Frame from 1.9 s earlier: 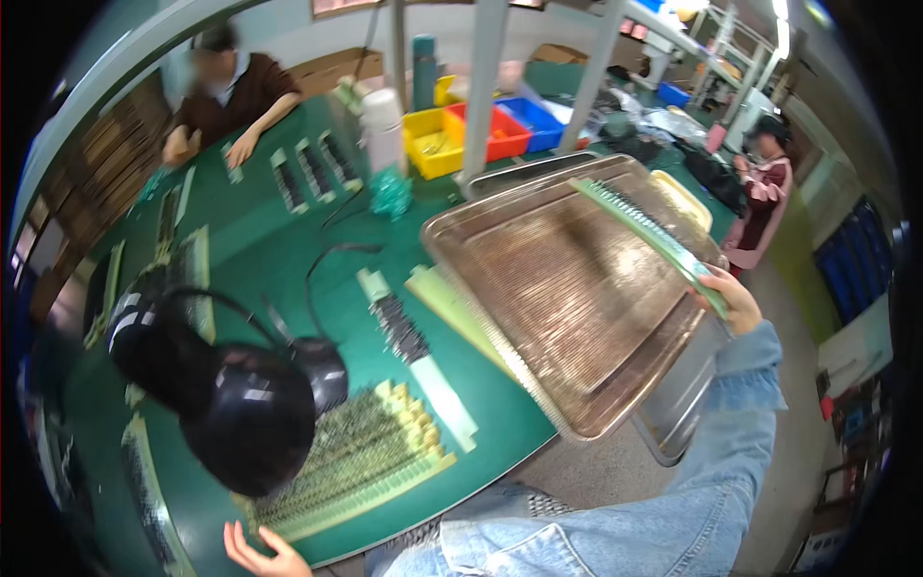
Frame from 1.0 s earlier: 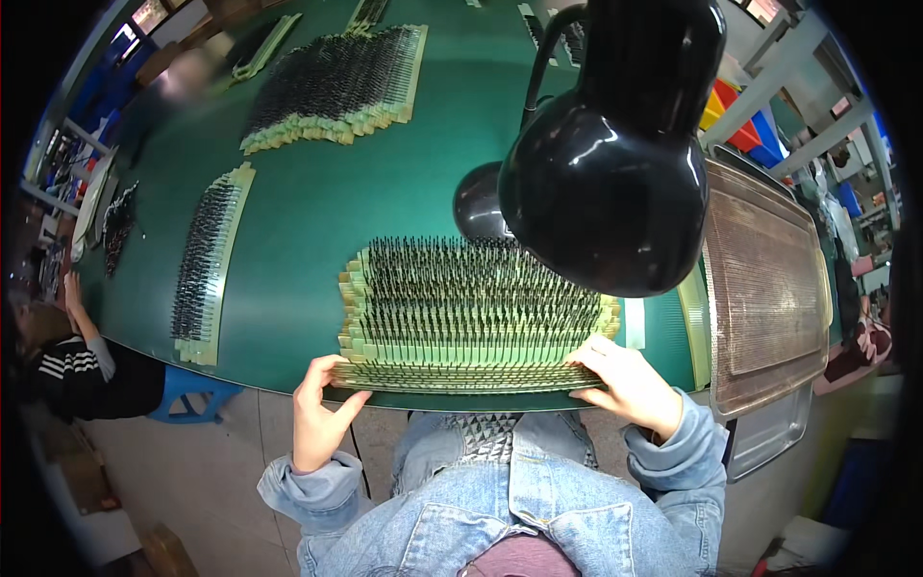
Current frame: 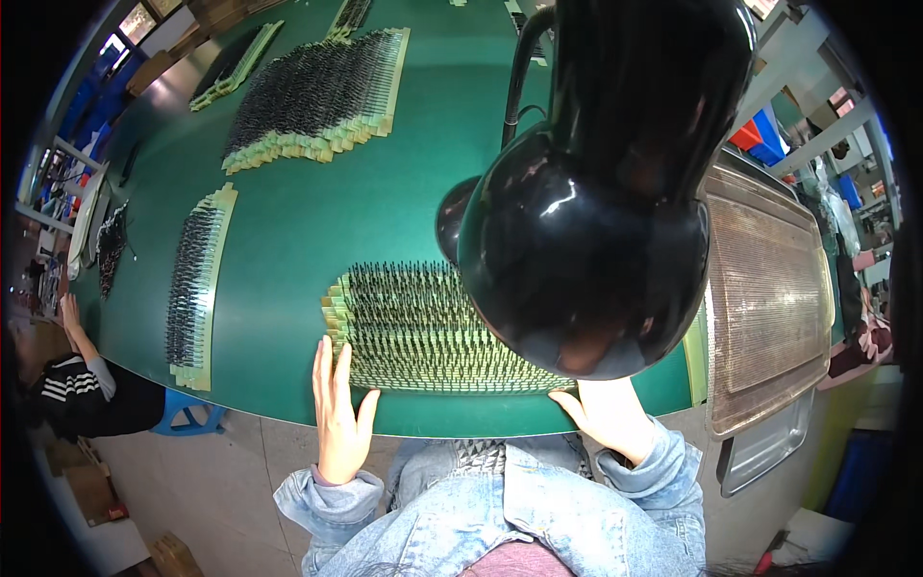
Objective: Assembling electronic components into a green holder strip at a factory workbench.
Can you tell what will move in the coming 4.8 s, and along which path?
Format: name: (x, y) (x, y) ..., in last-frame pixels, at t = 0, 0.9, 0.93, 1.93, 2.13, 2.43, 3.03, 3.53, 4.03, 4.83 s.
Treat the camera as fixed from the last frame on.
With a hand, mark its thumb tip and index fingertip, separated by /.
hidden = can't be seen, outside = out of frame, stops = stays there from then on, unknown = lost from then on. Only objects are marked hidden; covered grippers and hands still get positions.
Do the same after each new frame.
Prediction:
green holder strip with black components: (461, 378) (470, 351) (471, 353) (459, 361) (453, 311) (432, 310) (434, 313) (482, 295) (487, 293) (413, 289)
left hand: (372, 392)/(346, 345) (349, 376)/(336, 350) (351, 374)/(339, 350) (295, 375)/(299, 366) (279, 321)/(293, 313) (273, 310)/(288, 303) (287, 308)/(302, 302) (358, 296)/(369, 298) (378, 288)/(371, 254) (344, 283)/(334, 244)
right hand: (558, 401)/(566, 342) (598, 371)/(609, 341) (598, 370)/(609, 343) (627, 333)/(627, 320) (641, 276)/(624, 264) (633, 280)/(615, 259) (640, 289)/(621, 283) (674, 270)/(657, 249) (699, 271)/(683, 250) (703, 275)/(681, 252)

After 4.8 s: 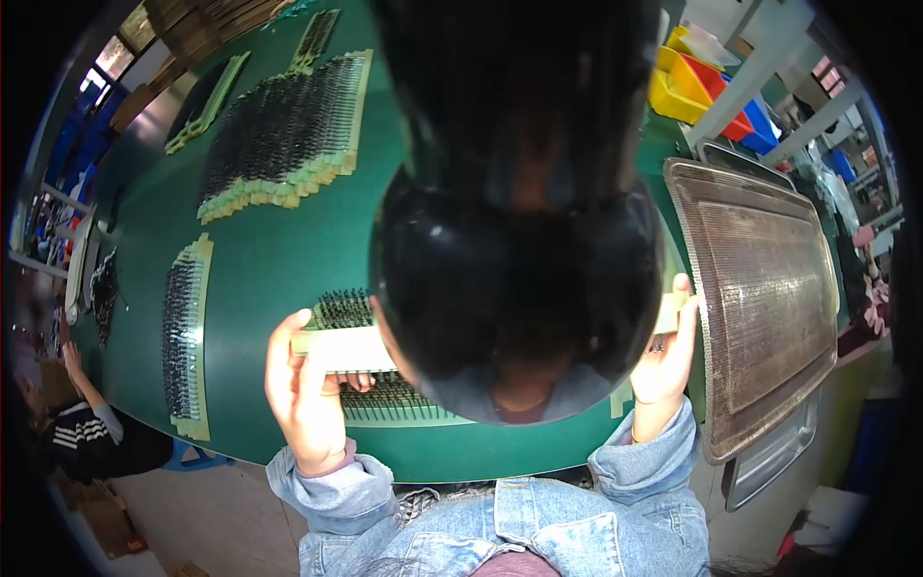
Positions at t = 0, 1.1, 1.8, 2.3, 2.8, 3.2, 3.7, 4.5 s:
green holder strip with black components: (382, 349) (392, 330) (198, 332) (199, 341) stops
green holder strip with black components: (440, 415) (440, 415) (440, 415) (447, 410) (454, 429) (433, 410) (387, 378) (396, 376)
left hand: (311, 352)/(299, 309) (299, 444)/(297, 420) (218, 396)/(189, 381) (343, 430)/(331, 405) (341, 449)/(339, 429) (294, 427)/(291, 411) (268, 390)/(268, 368) (277, 386)/(276, 366)
right hand: (698, 298)/(674, 274) (672, 313)/(634, 283) (571, 414)/(584, 381) (583, 404)/(597, 375) (594, 415)/(593, 391) (598, 369)/(603, 347) (630, 319)/(609, 304) (638, 321)/(606, 304)

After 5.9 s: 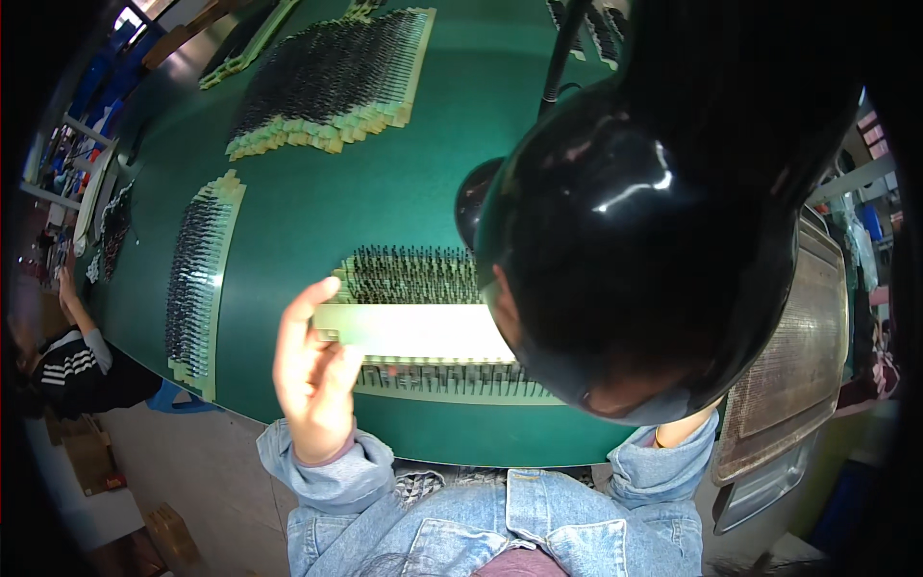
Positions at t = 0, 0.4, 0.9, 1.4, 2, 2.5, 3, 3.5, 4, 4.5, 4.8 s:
green holder strip with black components: (483, 333) (457, 332) (504, 350) (239, 267) (214, 281) (221, 291) stops
green holder strip with black components: (469, 388) (469, 388) (469, 388) (469, 388) (469, 388) (473, 386) (476, 402) (465, 344) (471, 421) (463, 424) (463, 424)
left hand: (352, 346)/(325, 282) (317, 330)/(291, 270) (417, 400)/(413, 330) (247, 369)/(245, 358) (215, 339)/(189, 322) (350, 384)/(344, 362) (348, 399)/(350, 382) (299, 337)/(304, 311) (351, 425)/(357, 409) (344, 435)/(343, 384) (342, 426)/(334, 379)
right hand: (744, 316)/(731, 292) (715, 317)/(695, 293) (684, 305)/(663, 286) (704, 330)/(676, 303) (596, 404)/(619, 369) (604, 390)/(628, 359) (616, 399)/(615, 385) (650, 345)/(655, 323) (611, 419)/(617, 402) (612, 392)/(625, 370) (614, 395)/(621, 381)

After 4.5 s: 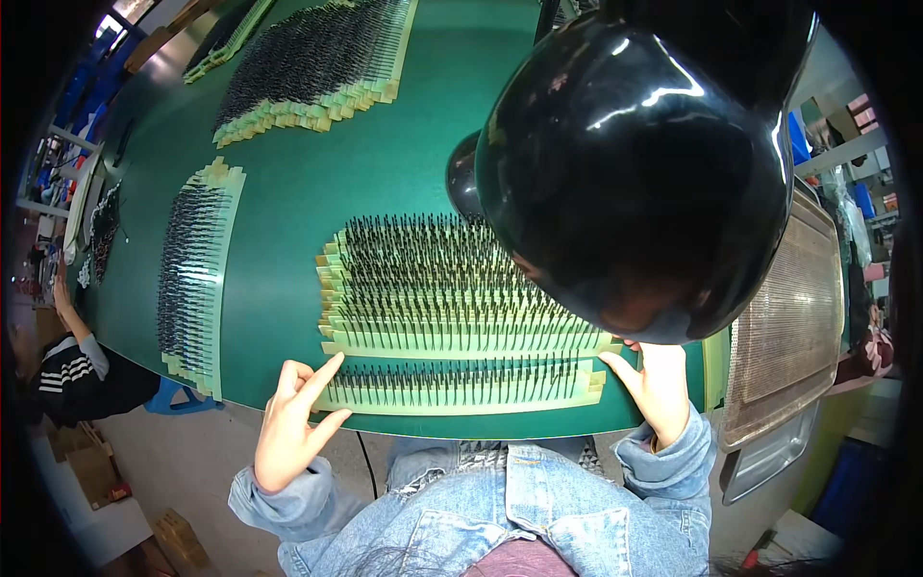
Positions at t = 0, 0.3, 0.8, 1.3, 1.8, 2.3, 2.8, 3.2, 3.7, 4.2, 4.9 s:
green holder strip with black components: (469, 343) (468, 332) (450, 350) (474, 381) (476, 393) (482, 380) (448, 385) (445, 387) (487, 390) (529, 386) (593, 384)
small black leaded component: hidden hidden hidden hidden hidden (565, 367) (528, 364) (648, 356) hidden hidden (830, 134)
left hand: (342, 415)/(339, 361) (340, 406)/(329, 355) (478, 418)/(487, 371) (471, 405)/(475, 367) (479, 429)/(484, 387) (516, 403)/(519, 370) (530, 399)/(535, 364) (534, 404)/(540, 370) (526, 405)/(532, 378) (515, 402)/(522, 368) (513, 387)/(521, 344)
right hand: (613, 358)/(625, 335) (615, 362)/(621, 346) (643, 354)/(638, 347) (675, 365)/(647, 327) (657, 365)/(632, 320) (574, 374)/(581, 334) (562, 354)/(569, 350) (682, 339)/(683, 324) (835, 330)/(833, 308) (794, 197)/(783, 190) (827, 132)/(819, 130)

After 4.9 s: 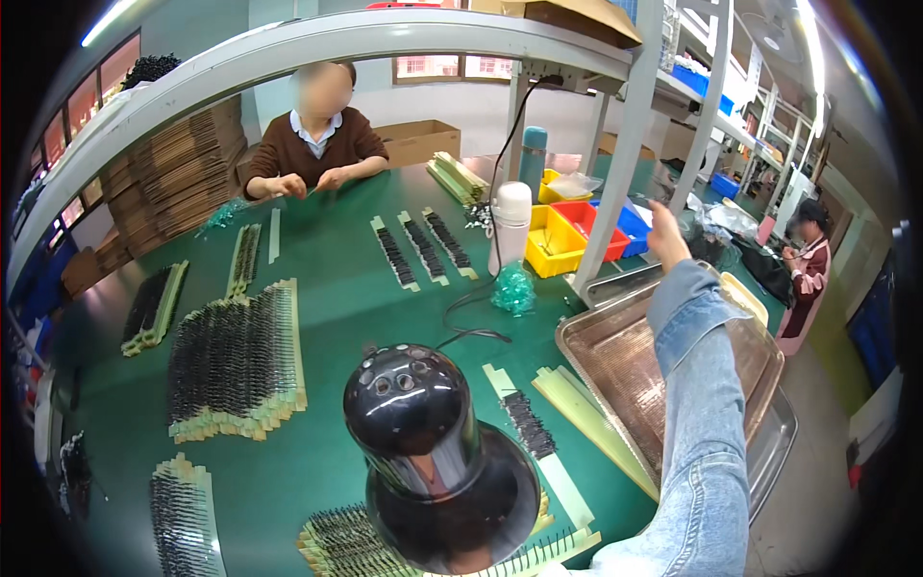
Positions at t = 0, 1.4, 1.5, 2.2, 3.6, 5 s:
green holder strip with black components: (526, 560) outside outside outside outside outside
left hand: outside/(463, 559) outside outside outside outside outside
right hand: (638, 203)/(632, 206) outside/(545, 573) outside/(546, 574) outside/(543, 566) (539, 572)/(517, 555) (536, 561)/(532, 550)

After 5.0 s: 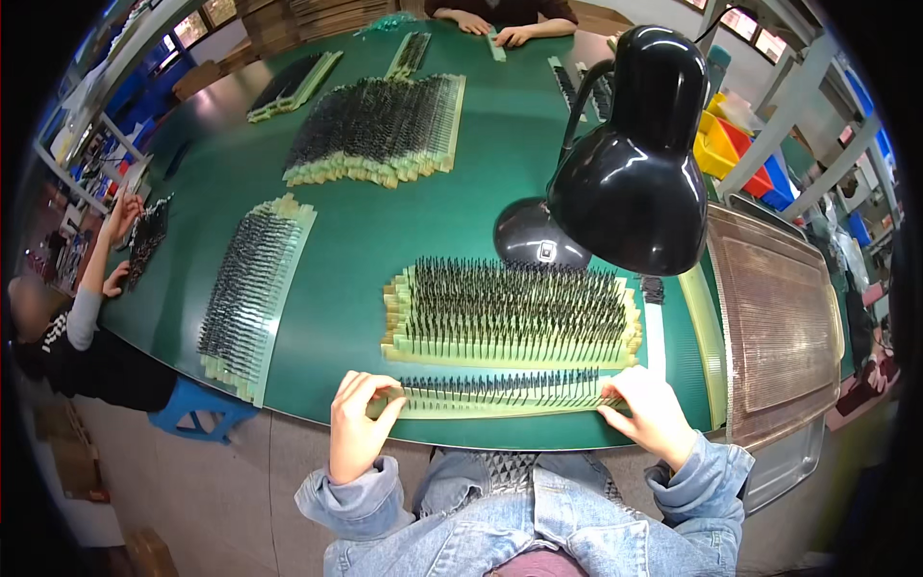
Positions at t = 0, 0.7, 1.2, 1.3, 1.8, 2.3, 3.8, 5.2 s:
green holder strip with black components: (498, 408) (498, 408) (494, 417) (494, 416) (496, 411) (494, 412) (497, 395) (500, 375)
green holder strip with black components: (498, 392) (491, 403) (491, 403) (491, 401) (494, 396) (492, 396) (495, 383) (494, 369)
left hand: (400, 403)/(392, 391) (388, 433)/(372, 390) (390, 430)/(380, 396) (391, 429)/(380, 399) (393, 420)/(379, 398) (390, 418)/(379, 398) (392, 399)/(382, 383) (400, 378)/(395, 367)
right hand: (606, 412)/(612, 395) (616, 416)/(625, 380) (618, 417)/(624, 385) (618, 416)/(624, 384) (613, 415)/(620, 386) (614, 413)/(624, 388) (614, 402)/(625, 382) (611, 369)/(607, 351)

